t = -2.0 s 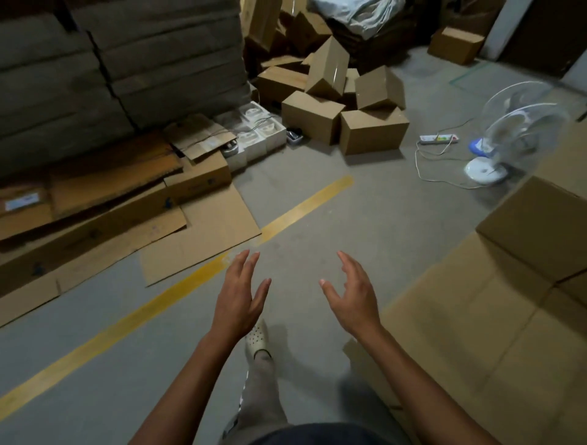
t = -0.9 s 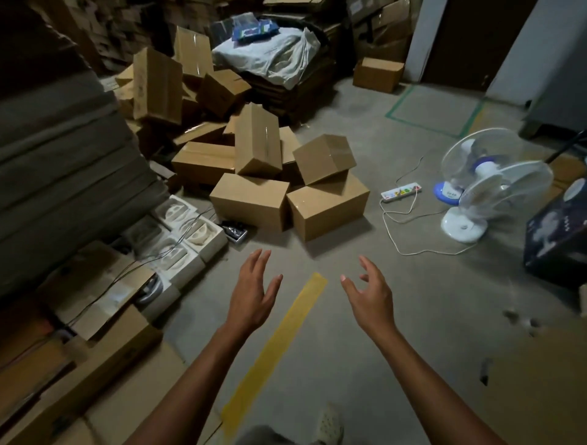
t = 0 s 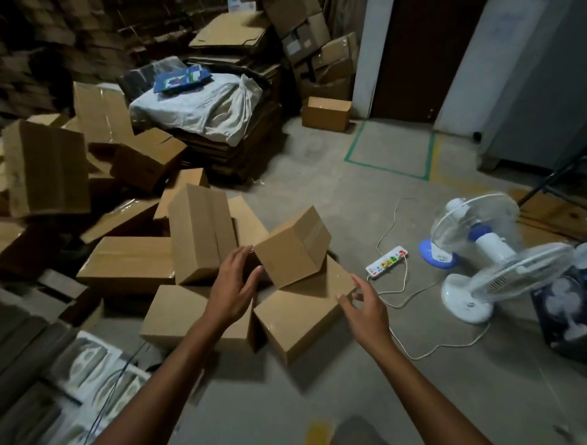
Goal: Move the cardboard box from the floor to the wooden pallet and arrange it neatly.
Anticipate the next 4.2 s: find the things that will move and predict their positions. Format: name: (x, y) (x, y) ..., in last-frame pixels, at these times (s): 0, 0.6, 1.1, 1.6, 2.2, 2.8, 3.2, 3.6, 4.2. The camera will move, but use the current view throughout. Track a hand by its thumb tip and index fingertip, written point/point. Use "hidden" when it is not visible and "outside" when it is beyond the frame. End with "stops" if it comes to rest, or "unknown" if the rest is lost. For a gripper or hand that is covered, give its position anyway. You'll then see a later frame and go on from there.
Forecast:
taped brown cardboard box: (293, 247) (293, 247) (297, 240) (293, 253) (304, 246) (340, 269) (389, 362) outside hidden
left hand: (260, 270)/(251, 246) (297, 202)/(290, 200) (300, 215)/(290, 211) (300, 210)/(295, 220) (280, 182)/(283, 191) (306, 200)/(307, 204) (385, 272)/(385, 277) outside unknown
right hand: (338, 299)/(351, 280) (339, 234)/(345, 235) (325, 249)/(326, 259) (322, 245)/(323, 259) (334, 207)/(341, 220) (366, 224)/(382, 238) (464, 378)/(466, 394) unknown

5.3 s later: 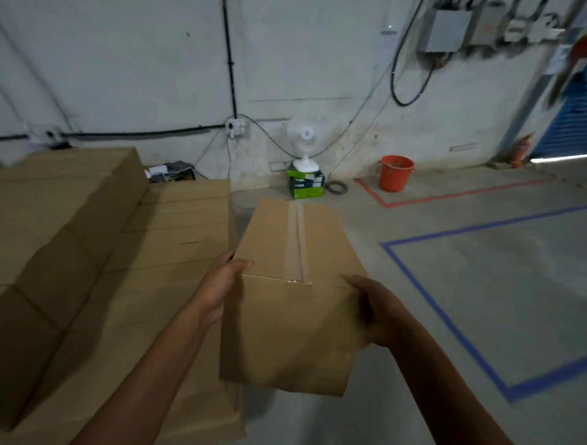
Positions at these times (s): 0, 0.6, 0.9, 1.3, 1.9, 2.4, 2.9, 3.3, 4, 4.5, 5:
taped brown cardboard box: (293, 294) (246, 215) (215, 222) (186, 276) (164, 333) (135, 336) (131, 331) (129, 328) (120, 338) (119, 338) (128, 324)
left hand: (252, 268)/(259, 261) (224, 203)/(220, 194) (209, 204)/(205, 198) (218, 252)/(208, 248) (233, 327)/(209, 327) (185, 336)/(169, 334) (176, 336)/(157, 337) (174, 334)/(156, 331) (170, 345)/(147, 349) (171, 349)/(144, 358) (185, 306)/(146, 322)
right hand: (344, 279)/(343, 291) (287, 189)/(288, 195) (261, 184)/(259, 190) (246, 208)/(236, 221) (237, 268)/(222, 263) (209, 271)/(194, 265) (203, 266)/(187, 261) (201, 266)/(185, 262) (197, 273)/(181, 268) (195, 279)/(176, 263) (199, 277)/(176, 263)

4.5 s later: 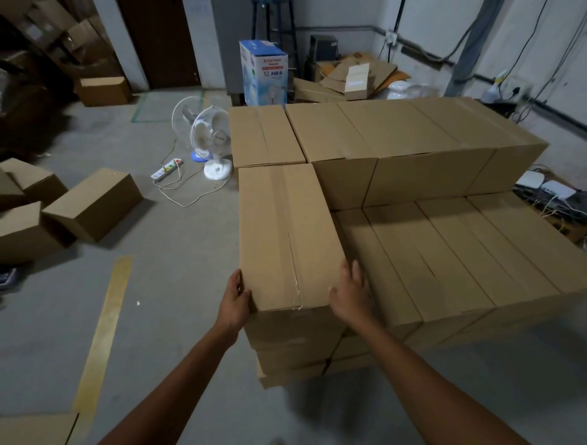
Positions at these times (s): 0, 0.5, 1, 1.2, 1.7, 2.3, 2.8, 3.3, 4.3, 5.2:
left hand: (245, 288)/(240, 269) (257, 284)/(239, 255) (205, 444)/(176, 387) outside outside outside outside outside (16, 168)/(18, 174) (48, 190)/(50, 192)
right hand: (329, 287)/(345, 260) (306, 289)/(323, 258) (283, 420)/(299, 346) outside/(245, 399) (70, 410)/(95, 361) (23, 272)/(43, 247) (22, 179)/(36, 166) (8, 142)/(21, 134) (61, 173)/(72, 177) (71, 198)/(77, 202)

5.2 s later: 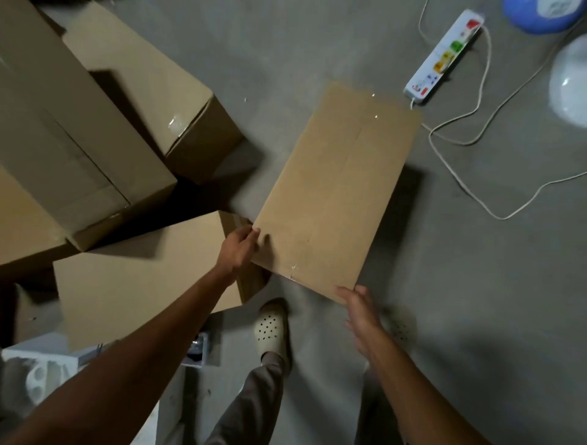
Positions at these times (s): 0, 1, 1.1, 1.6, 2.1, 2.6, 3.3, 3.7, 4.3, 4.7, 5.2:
stapled brown cardboard box: (335, 193) outside outside hidden hidden hidden hidden hidden hidden hidden hidden

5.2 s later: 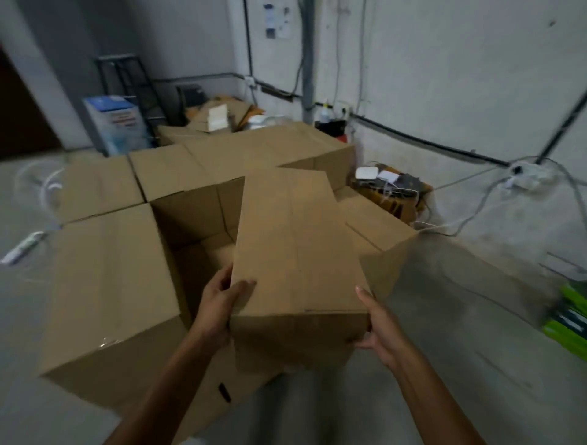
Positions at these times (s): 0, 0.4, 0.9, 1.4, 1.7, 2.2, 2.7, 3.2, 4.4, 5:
stapled brown cardboard box: (297, 266) (244, 256) (215, 243) (211, 246) (209, 248) (211, 247) (214, 245) (214, 247) (211, 247) (216, 255)
left hand: (252, 278)/(245, 259) (188, 272)/(184, 267) (189, 272)/(184, 268) (181, 285)/(150, 274) (194, 324)/(173, 277) (199, 317)/(179, 278) (203, 307)/(181, 277) (205, 311)/(184, 277) (198, 288)/(179, 272) (179, 306)/(146, 283)
right hand: (356, 290)/(351, 292) (293, 262)/(290, 265) (257, 244)/(260, 248) (259, 262)/(255, 254) (244, 258)/(260, 245) (250, 255)/(258, 243) (250, 253)/(256, 240) (250, 254)/(257, 241) (242, 262)/(246, 248) (238, 278)/(244, 244)

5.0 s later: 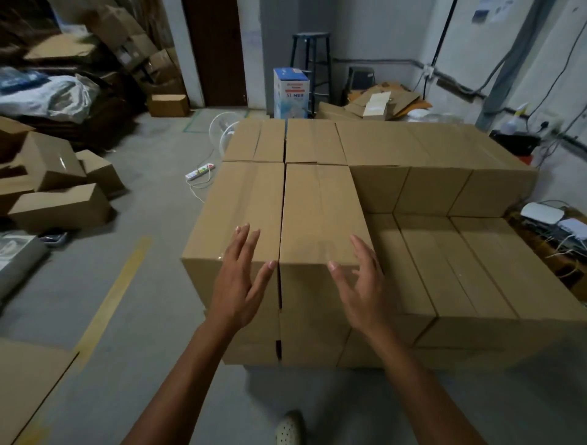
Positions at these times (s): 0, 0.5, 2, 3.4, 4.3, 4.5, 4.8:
left hand: (274, 257)/(258, 226) (138, 397)/(122, 354) (14, 177)/(5, 177) (13, 97)/(3, 97) (18, 135)/(19, 140) (32, 150)/(32, 156) (37, 157)/(42, 164)
right hand: (333, 259)/(352, 230) (203, 364)/(227, 320) (67, 173)/(77, 162) (51, 97)/(57, 96) (62, 141)/(69, 146) (73, 156)/(79, 162) (78, 165)/(83, 173)

